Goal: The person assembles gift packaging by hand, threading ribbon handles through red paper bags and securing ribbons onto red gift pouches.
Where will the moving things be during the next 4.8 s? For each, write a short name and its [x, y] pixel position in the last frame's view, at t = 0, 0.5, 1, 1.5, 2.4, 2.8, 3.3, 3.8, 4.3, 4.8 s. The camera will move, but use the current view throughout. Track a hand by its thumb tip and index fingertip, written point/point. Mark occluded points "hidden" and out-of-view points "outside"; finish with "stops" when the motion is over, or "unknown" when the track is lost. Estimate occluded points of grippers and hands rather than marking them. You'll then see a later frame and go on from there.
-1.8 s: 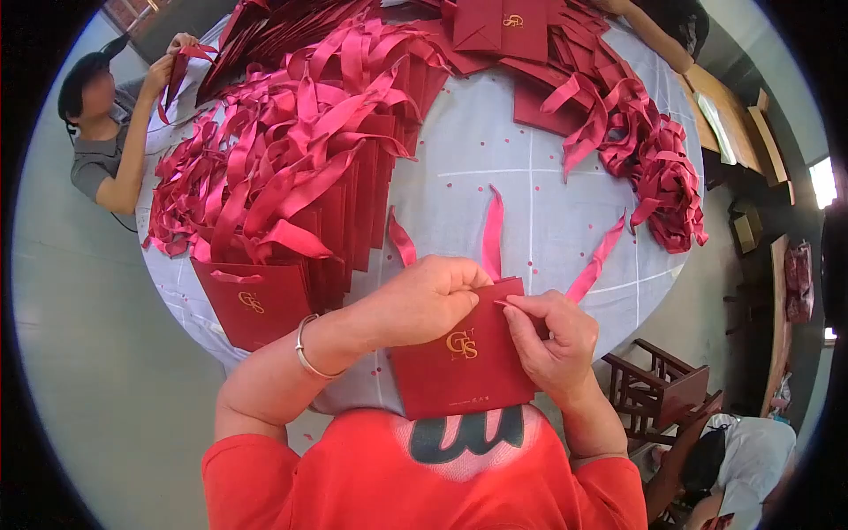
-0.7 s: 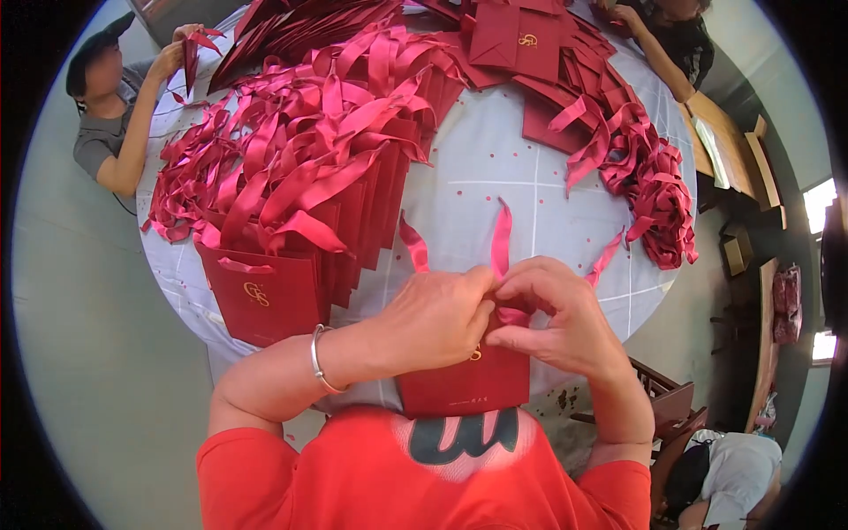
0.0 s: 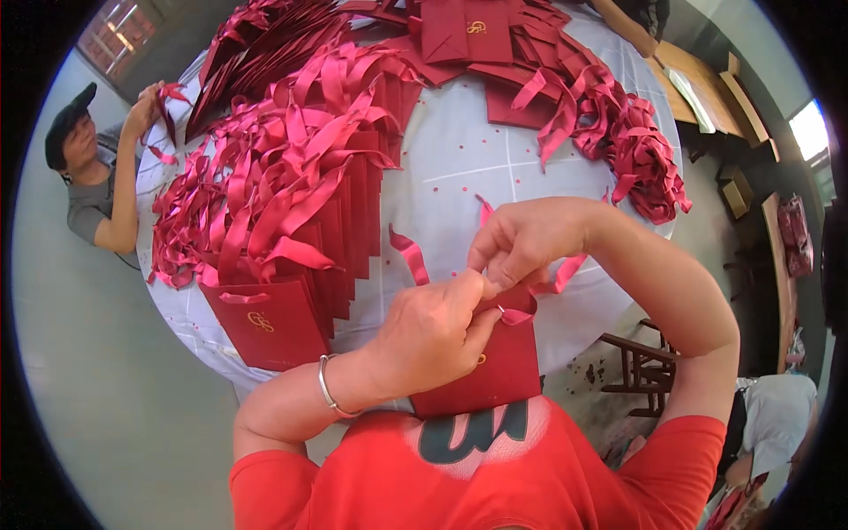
pink satin ribbon handle: [563, 276] [545, 281] [525, 287] [530, 286] [524, 282] [520, 293] [552, 322] [531, 275] [492, 261] [496, 255]
left hand: [491, 317]/[487, 295] [491, 313]/[482, 296] [480, 301]/[472, 283] [488, 303]/[479, 283] [491, 301]/[484, 284] [487, 296]/[484, 280] [486, 295]/[480, 285] [468, 286]/[478, 269] [442, 284]/[453, 270] [433, 303]/[447, 302]
right hand: [494, 292]/[479, 294] [483, 221]/[484, 200] [540, 263]/[536, 258] [476, 223]/[503, 224] [471, 197]/[485, 194] [544, 288]/[548, 275] [615, 354]/[598, 335] [579, 286]/[585, 282] [505, 285]/[509, 278] [513, 284]/[517, 280]

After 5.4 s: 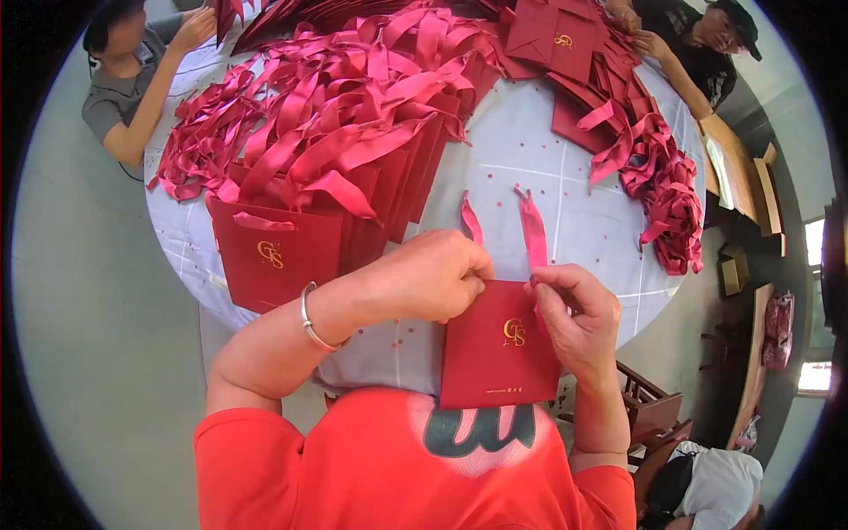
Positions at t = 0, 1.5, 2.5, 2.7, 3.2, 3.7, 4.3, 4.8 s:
pink satin ribbon handle: [537, 260] [537, 254] [544, 268] [544, 268] [557, 297] [537, 338] [522, 346] [532, 330]
left hand: [473, 286]/[481, 285] [481, 297]/[495, 299] [490, 295]/[496, 296] [492, 295]/[501, 294] [488, 294]/[497, 293] [479, 294]/[486, 288] [482, 305]/[477, 287] [492, 318]/[501, 301]
right hand: [539, 284]/[536, 274] [524, 287]/[533, 283] [522, 303]/[535, 295] [515, 308]/[527, 298] [507, 323]/[508, 312] [504, 284]/[508, 276] [484, 291]/[473, 273] [477, 255]/[486, 244]

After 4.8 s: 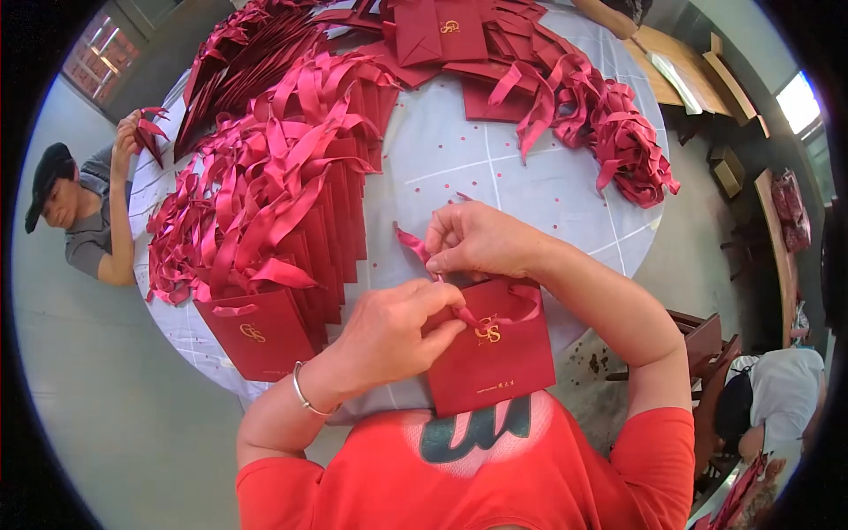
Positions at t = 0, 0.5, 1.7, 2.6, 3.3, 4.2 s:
red paper gift bag with gold logo: [489, 344] [488, 344] [472, 335] [472, 338] [283, 316] [277, 263]
pink satin ribbon handle: [506, 319] [479, 300] [461, 286] [466, 297] [269, 287] [258, 218]
left hand: [458, 322]/[457, 304] [452, 325]/[450, 307] [440, 271]/[424, 244] [375, 210]/[397, 193] [498, 458]/[511, 434] [466, 430]/[480, 405]
right hand: [429, 267]/[434, 255] [417, 195]/[425, 185] [507, 291]/[512, 252] [517, 303]/[509, 273] [358, 291]/[351, 264] [348, 234]/[345, 213]

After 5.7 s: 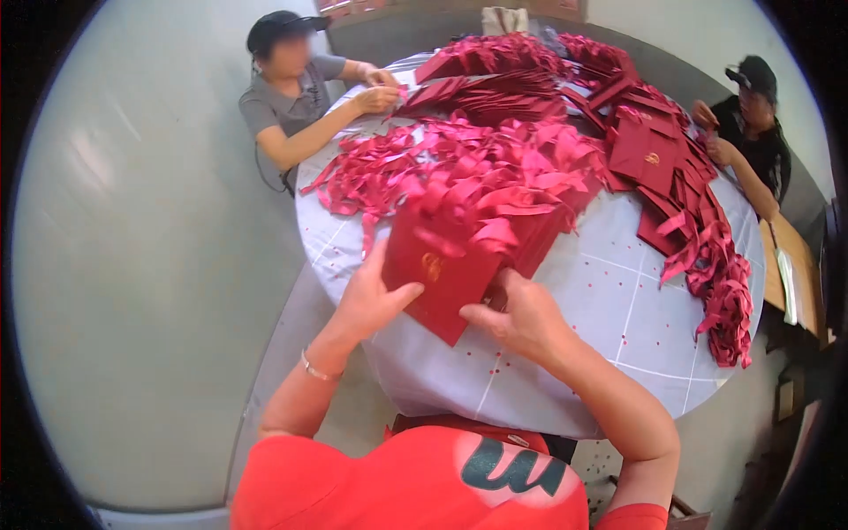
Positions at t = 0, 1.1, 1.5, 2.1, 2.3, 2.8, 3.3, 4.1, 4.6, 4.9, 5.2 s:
red paper gift bag with gold logo: [440, 272] [421, 278] stops
pink satin ribbon handle: [441, 242] [423, 251] stops
flat red paper bag: [644, 156] [644, 156] [642, 149] [644, 151] [651, 154] [704, 139] [616, 295] [604, 310] stops
left hand: [418, 285]/[401, 233] [561, 389]/[584, 369] [561, 392]/[585, 372] [563, 393]/[587, 374] [564, 392]/[586, 375] [565, 391]/[587, 375] [570, 382]/[597, 316] [564, 388]/[584, 338] stops
right hand: [466, 310]/[489, 291] [626, 223]/[634, 205] [608, 191]/[632, 151] [632, 171]/[633, 149] [638, 169]/[638, 150] [717, 148]/[723, 138] [659, 328]/[654, 275] [715, 206]/[713, 200] [658, 221]/[673, 192] [651, 195]/[651, 182] [649, 192]/[650, 186]

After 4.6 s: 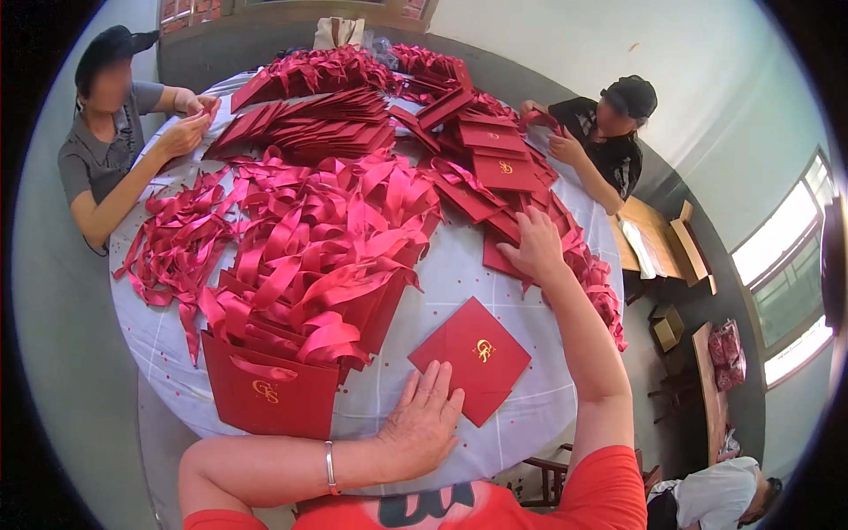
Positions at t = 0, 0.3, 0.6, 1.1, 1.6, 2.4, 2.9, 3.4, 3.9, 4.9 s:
small bunch of flat red paper bags: [506, 172] [506, 172] [508, 174] [529, 164] [480, 352] [487, 456] stops
flat red paper bags with gold logo: hidden hidden hidden hidden [462, 174] [462, 174] [471, 187] [491, 297] [502, 342] [499, 368]
left hand: [455, 440]/[458, 392] [456, 439]/[458, 393] [457, 439]/[459, 393] [456, 438]/[459, 392] [453, 434]/[470, 399] [460, 466]/[483, 445] [453, 439]/[463, 389] [453, 435]/[456, 373] [453, 429]/[444, 356] [462, 464]/[473, 400]
right hand: [506, 244]/[522, 213] [496, 217]/[496, 205] [493, 214]/[493, 208] [547, 210]/[557, 201] [533, 357]/[522, 340] [504, 234]/[488, 196] [491, 211]/[481, 186] [540, 326]/[523, 303] [551, 366]/[531, 348] [505, 343]/[506, 310]

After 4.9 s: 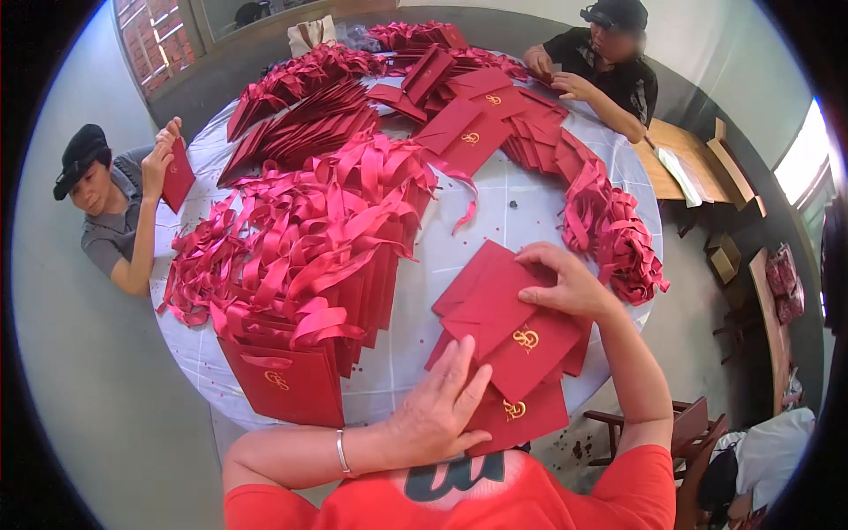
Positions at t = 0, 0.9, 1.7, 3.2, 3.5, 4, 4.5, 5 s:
flat red paper bags with gold logo: [510, 329] [514, 340] [514, 340] [524, 348] [530, 368] [519, 379] [492, 350] [496, 310]
pink satin ribbon: [468, 203] [463, 204] [591, 311] [593, 321] [606, 314] [605, 292] [603, 283] [554, 245]
left hand: [485, 434]/[484, 366] [476, 411]/[483, 360] [481, 394]/[448, 328] [498, 361]/[476, 307] [493, 374]/[477, 343] [480, 367]/[457, 360] [437, 342]/[436, 329] [431, 331]/[432, 295]
right hand: [523, 299]/[521, 263] [476, 231]/[469, 217] [602, 304]/[604, 308] [564, 348]/[592, 324] [577, 334]/[599, 316] [584, 325]/[590, 311] [574, 320]/[578, 301] [522, 250]/[527, 230]

